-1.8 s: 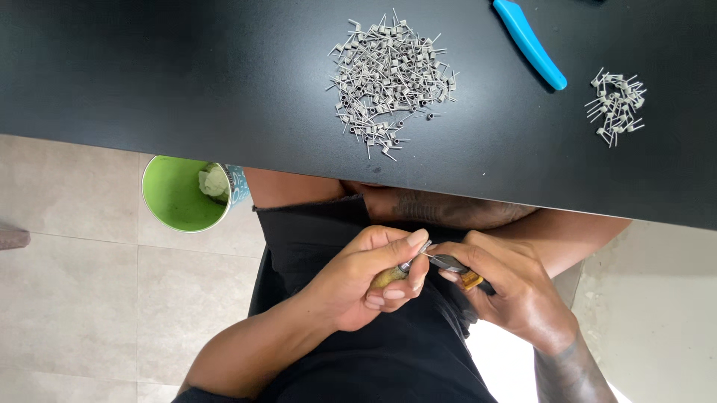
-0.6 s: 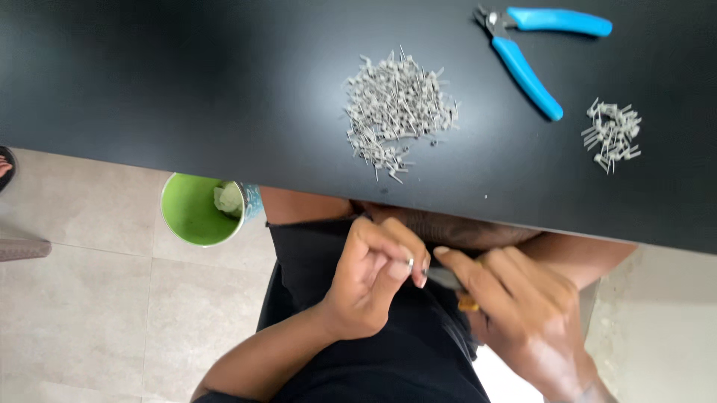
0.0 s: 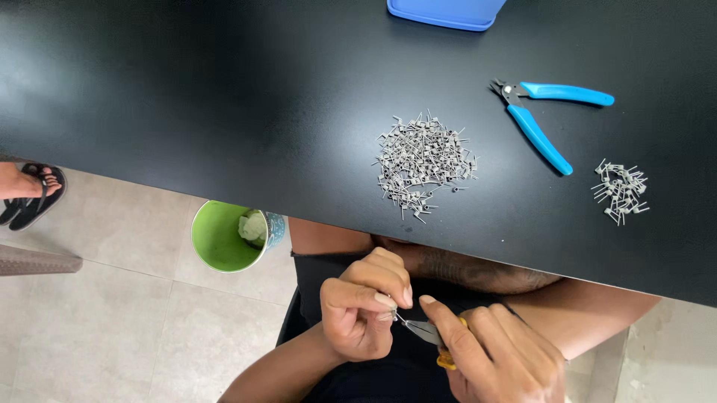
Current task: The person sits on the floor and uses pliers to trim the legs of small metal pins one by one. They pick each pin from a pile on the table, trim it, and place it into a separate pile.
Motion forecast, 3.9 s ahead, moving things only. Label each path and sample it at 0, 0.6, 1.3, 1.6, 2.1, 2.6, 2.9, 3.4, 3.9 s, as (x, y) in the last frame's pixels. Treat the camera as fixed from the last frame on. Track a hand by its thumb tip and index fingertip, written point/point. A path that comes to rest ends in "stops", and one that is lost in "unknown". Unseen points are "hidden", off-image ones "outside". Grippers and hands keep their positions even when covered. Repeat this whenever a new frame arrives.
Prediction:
yellow and black pliers: (446, 344) (459, 336) (466, 344) (444, 347) (440, 351) (445, 365) (450, 374) (499, 377) (445, 339)
wooden-handled metal rod tool: hidden hidden hidden hidden hidden hidden hidden (374, 282) (400, 294)
small coiled metal pin: (395, 316) (395, 332) (389, 334) (389, 332) (389, 335) (380, 354) (381, 371) (396, 284) (426, 295)
left hand: (386, 307)/(382, 304) (392, 323)/(392, 324) (387, 323)/(389, 335) (385, 335)/(383, 329) (387, 332)/(382, 330) (376, 343)/(376, 342) (371, 361)/(376, 363) (401, 276)/(391, 287) (428, 284)/(412, 301)
right hand: (463, 337)/(429, 292) (446, 302)/(428, 284) (473, 344)/(445, 293) (461, 332)/(421, 298) (453, 332)/(417, 302) (444, 334)/(417, 317) (442, 333)/(420, 327) (490, 362)/(469, 317) (425, 344)/(424, 313)

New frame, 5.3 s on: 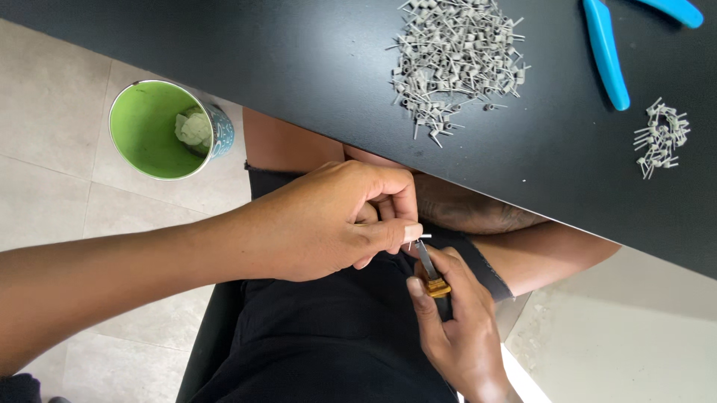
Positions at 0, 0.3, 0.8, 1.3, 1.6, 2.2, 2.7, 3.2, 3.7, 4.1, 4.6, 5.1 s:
yellow and black pliers: (437, 287) (543, 297) (675, 317) (641, 195) (466, 175) (583, 222) (590, 294) (519, 285) (449, 266) (447, 268) (448, 264) (462, 271)
wooden-handled metal rod tool: (389, 238) (401, 256) (417, 278) (429, 295) (417, 294) (434, 257) (472, 255) (427, 229) (399, 228) (397, 229) (398, 219) (399, 232)
small coiled metal pin: (416, 240) (486, 249) (589, 186) hidden hidden hidden hidden hidden hidden hidden hidden hidden
small coiled metal pin: hidden hidden hidden hidden hidden hidden (529, 253) (469, 220) (433, 221) (432, 220) (429, 211) (438, 223)
left hand: (420, 230)/(399, 243) (487, 240)/(458, 247) (560, 143)/(553, 133) (452, 300)/(437, 309) (440, 302)/(425, 309) (469, 273)/(473, 263) (504, 276)/(534, 234) (462, 237)/(469, 213) (425, 233)/(430, 225) (428, 235)/(431, 226) (421, 221)/(420, 212) (429, 228)/(430, 226)
right hand: (412, 280)/(411, 249) (513, 290)/(511, 251) (645, 309)/(650, 273) (648, 158)/(652, 147) (482, 151)/(464, 135) (542, 166)/(529, 162) (532, 256)/(542, 251) (491, 271)/(508, 251) (428, 257)/(423, 232) (424, 259)/(418, 234) (425, 255)/(416, 238) (435, 259)/(428, 244)

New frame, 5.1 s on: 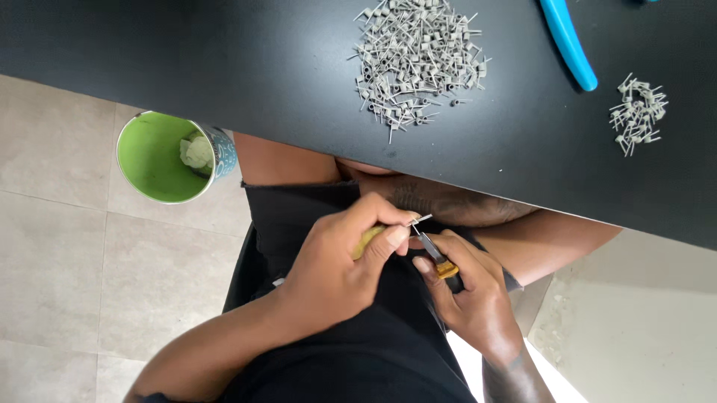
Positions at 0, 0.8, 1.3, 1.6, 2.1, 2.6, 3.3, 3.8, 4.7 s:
yellow and black pliers: (446, 268) (448, 285) (474, 334) (477, 332) (460, 287) (462, 289) (472, 274) (477, 265) (436, 296)
wooden-handled metal rod tool: (375, 235) (368, 244) (395, 376) (397, 379) (390, 256) (393, 254) (401, 265) (418, 240) hidden
small coiled metal pin: (416, 223) (414, 241) (413, 362) (415, 366) (427, 238) (433, 241) (431, 241) (430, 221) (377, 263)
left hand: (402, 228)/(407, 227) (411, 236)/(404, 255) (410, 370)/(376, 385) (414, 363)/(365, 390) (426, 241)/(429, 259) (431, 246)/(426, 262) (431, 228)/(422, 277) (423, 237)/(427, 222) (367, 261)/(362, 251)
right hand: (418, 258)/(411, 244) (421, 274)/(413, 254) (462, 318)/(432, 308) (457, 294)/(453, 298) (435, 269)/(427, 246) (435, 268)/(431, 256) (462, 256)/(440, 243) (460, 249)/(451, 235) (466, 273)/(412, 235)

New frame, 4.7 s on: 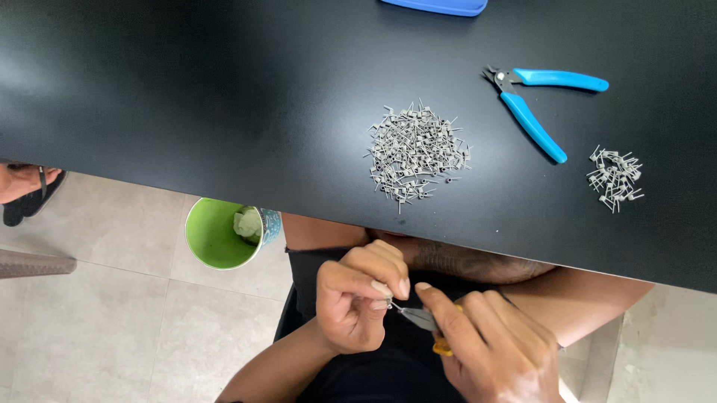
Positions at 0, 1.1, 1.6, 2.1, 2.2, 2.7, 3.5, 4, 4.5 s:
yellow and black pliers: (445, 334) (450, 328) (447, 348) (442, 351) (440, 352) (437, 371) (474, 357) (425, 328) (426, 326)
wooden-handled metal rod tool: hidden hidden hidden hidden hidden hidden (356, 290) (374, 295) (376, 295)
small coiled metal pin: (391, 303) (390, 325) (390, 332) (389, 334) (387, 334) (366, 372) (391, 278) (409, 288) (407, 289)
left hand: (381, 300)/(376, 291) (385, 312)/(386, 321) (388, 331)/(382, 328) (385, 330)/(382, 326) (386, 328)/(380, 327) (357, 354)/(362, 359) (389, 269)/(381, 284) (401, 278)/(388, 293) (402, 281)/(389, 296)
right hand: (468, 313)/(422, 283) (441, 306)/(419, 274) (464, 327)/(420, 295) (457, 324)/(417, 299) (457, 332)/(414, 302) (432, 344)/(404, 322) (440, 350)/(429, 324) (404, 328)/(401, 314) (403, 325)/(400, 309)

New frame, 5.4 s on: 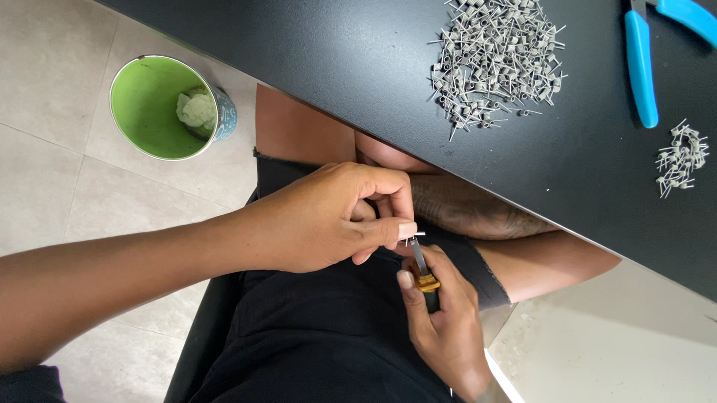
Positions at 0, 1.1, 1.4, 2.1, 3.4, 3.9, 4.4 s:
yellow and black pliers: (426, 281) (640, 298) (675, 218) (638, 290) (467, 276) (466, 272) (478, 279)
wooden-handled metal rod tool: (381, 235) (544, 305) (457, 312) (489, 243) (424, 233) (431, 222) (424, 234)
small coiled metal pin: (410, 237) (586, 203) hidden hidden hidden hidden hidden
left hand: (412, 231)/(395, 240) (568, 316)/(519, 303) (481, 333)/(457, 332) (525, 262)/(558, 218) (455, 240)/(454, 232) (444, 220)/(459, 211) (453, 234)/(457, 227)
right hand: (403, 274)/(400, 250) (596, 249)/(617, 270) (679, 168)/(656, 160) (554, 249)/(576, 243) (446, 267)/(444, 241) (444, 262)/(437, 240) (452, 265)/(444, 249)

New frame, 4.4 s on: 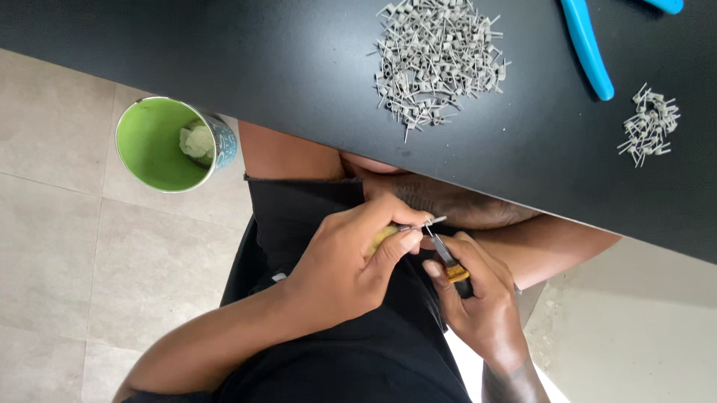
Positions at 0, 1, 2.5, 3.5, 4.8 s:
yellow and black pliers: (456, 272) (487, 330) (446, 277) (469, 270) (447, 297)
wooden-handled metal rod tool: (387, 235) (430, 328) (381, 247) (404, 252) hidden
small coiled metal pin: (428, 224) hidden (423, 228) (429, 230) (386, 267)
left hand: (411, 232)/(420, 225) (419, 317)/(417, 349) (415, 227)/(419, 245) (430, 214)/(424, 263) (377, 261)/(380, 257)
right hand: (429, 261)/(421, 246) (459, 317)/(440, 293) (425, 259)/(420, 235) (456, 252)/(445, 238) (487, 271)/(422, 238)

